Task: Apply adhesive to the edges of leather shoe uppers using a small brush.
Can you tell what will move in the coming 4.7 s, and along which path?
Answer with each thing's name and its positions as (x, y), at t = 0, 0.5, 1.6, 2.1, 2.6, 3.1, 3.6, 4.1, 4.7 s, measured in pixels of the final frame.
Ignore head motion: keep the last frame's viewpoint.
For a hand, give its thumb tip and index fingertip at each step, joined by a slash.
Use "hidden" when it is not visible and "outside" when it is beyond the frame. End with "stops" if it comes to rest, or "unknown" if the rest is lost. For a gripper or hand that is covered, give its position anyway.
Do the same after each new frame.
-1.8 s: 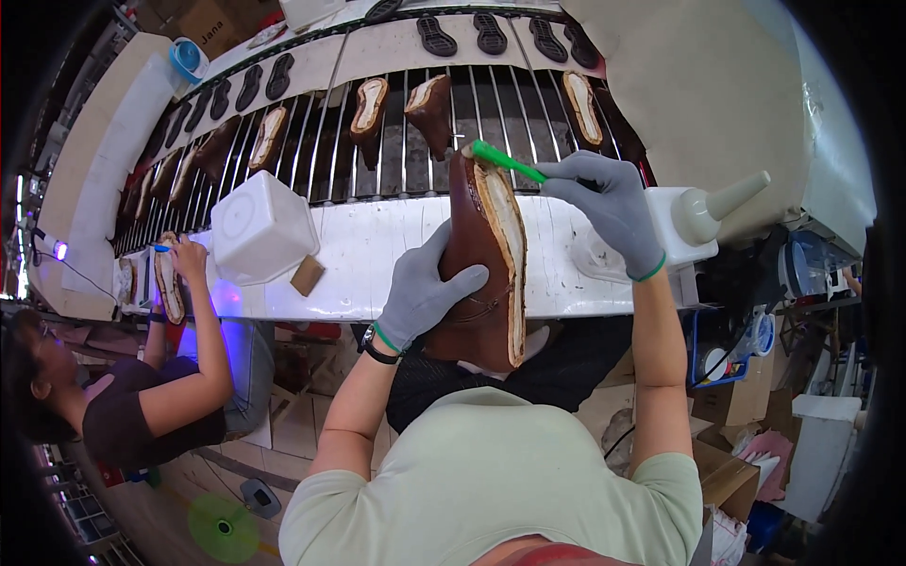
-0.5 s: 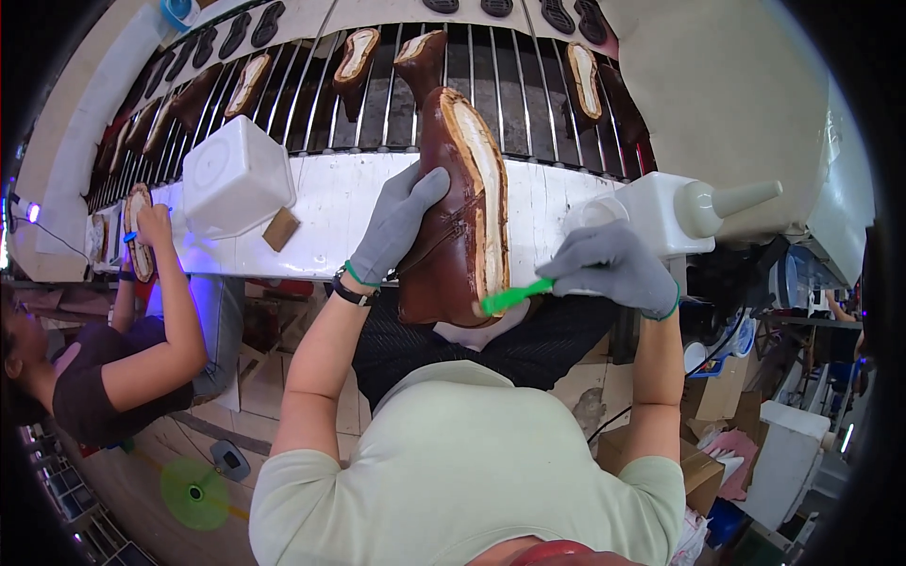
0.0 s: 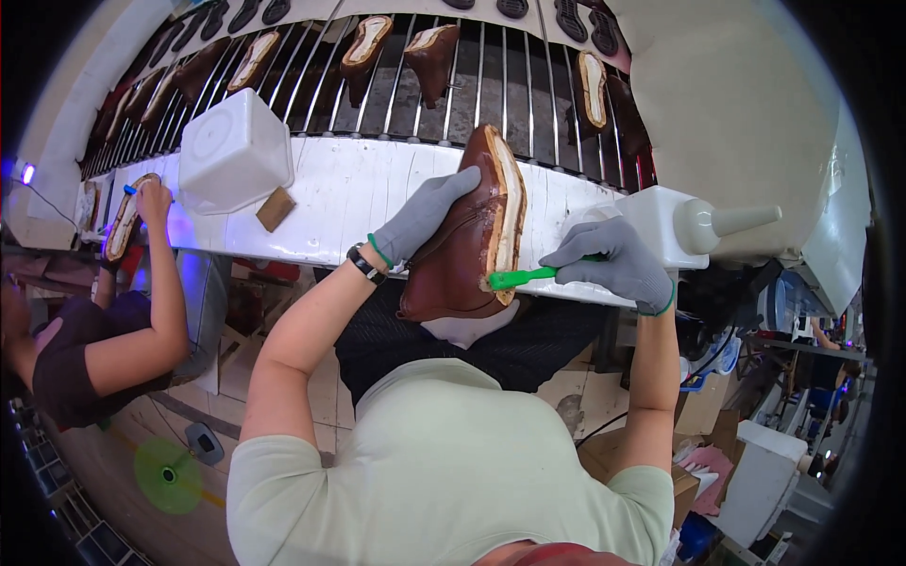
brown leather boot upper: (476, 231) (482, 284) (481, 289) (482, 272) (481, 254) (491, 249) (447, 224) (455, 218) (519, 59)
green glue brush: (535, 275) (515, 272) (525, 255) (539, 263) (584, 257) (608, 195) (651, 224) (594, 258) (593, 256)
left hand: (474, 171)/(487, 194) (523, 254)/(534, 241) (520, 278)/(538, 248) (488, 201)/(507, 227) (472, 201)/(490, 213) (491, 229)/(488, 202) (449, 244)/(431, 182) (441, 281)/(432, 205) (518, 88)/(488, 55)
right hand: (560, 279)/(548, 259) (558, 278)/(544, 257) (568, 277)/(557, 249) (575, 276)/(565, 252) (577, 283)/(570, 262) (574, 226)/(575, 205) (604, 249)/(604, 241) (553, 262)/(547, 258) (543, 265)/(535, 260)

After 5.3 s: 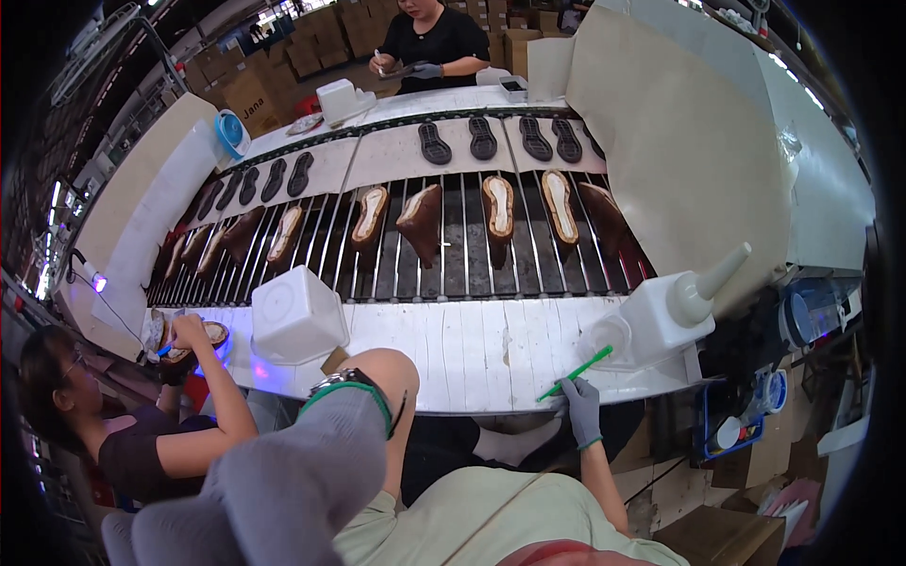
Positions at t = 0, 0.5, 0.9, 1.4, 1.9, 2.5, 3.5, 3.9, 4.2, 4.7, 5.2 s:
right hand: (565, 381)/(560, 389) (568, 378)/(559, 393) (568, 378)/(558, 395) (568, 393)/(562, 401) (532, 389)/(525, 394) (518, 390)/(514, 388) (429, 397)/(423, 363) (432, 389)/(425, 358) (460, 366)/(439, 347) (427, 387)/(425, 357) (431, 399)/(423, 367)

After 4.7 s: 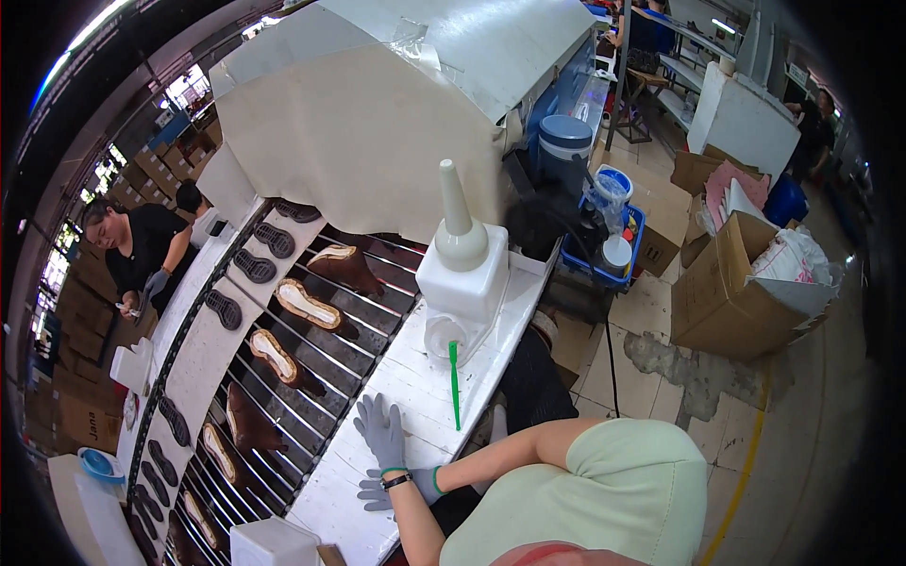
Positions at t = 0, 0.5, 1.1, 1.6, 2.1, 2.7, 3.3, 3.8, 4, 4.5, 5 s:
left hand: (396, 409)/(379, 397) (399, 404)/(383, 392) (403, 398)/(386, 387) (405, 397)/(387, 385) (404, 395)/(388, 384) (408, 392)/(388, 381) (318, 440)/(323, 429) (214, 500)/(214, 474) (192, 511)/(189, 483) (191, 516)/(187, 493) (189, 503)/(188, 478)

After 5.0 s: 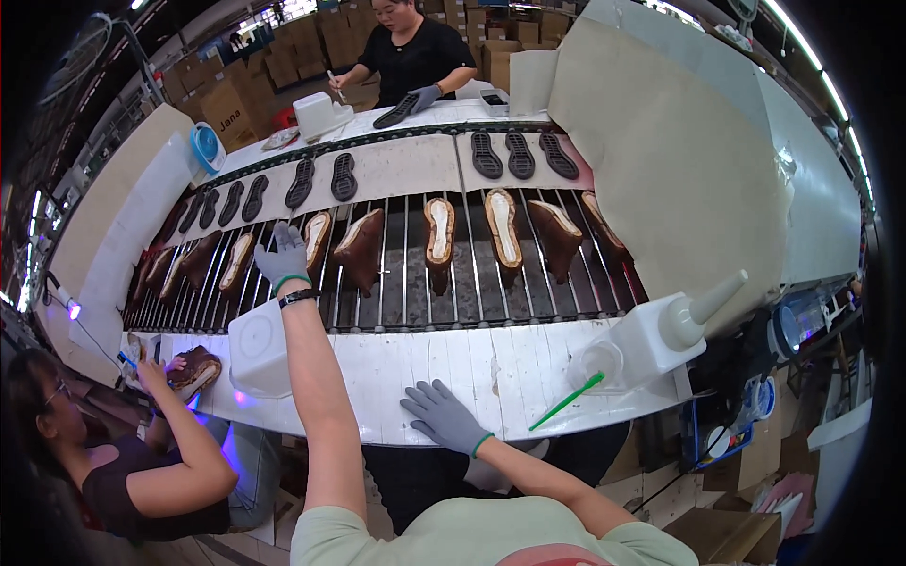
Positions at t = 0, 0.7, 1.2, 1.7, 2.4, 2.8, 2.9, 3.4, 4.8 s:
left hand: (251, 246)/(273, 230) (520, 379)/(511, 348) stops

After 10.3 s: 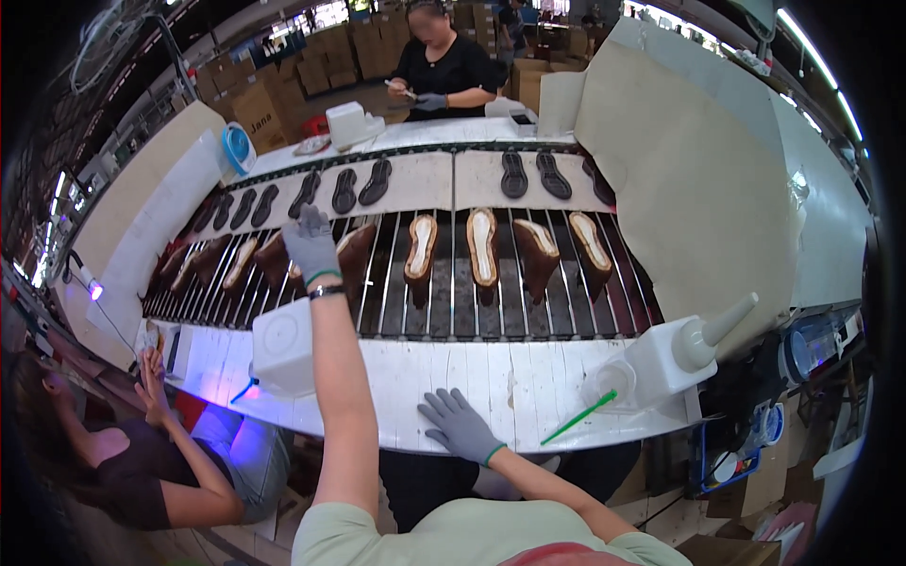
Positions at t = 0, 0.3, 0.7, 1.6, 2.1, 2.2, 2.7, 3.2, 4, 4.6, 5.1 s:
left hand: (288, 225)/(307, 211) (491, 327)/(495, 311) (555, 404)/(558, 377) stops

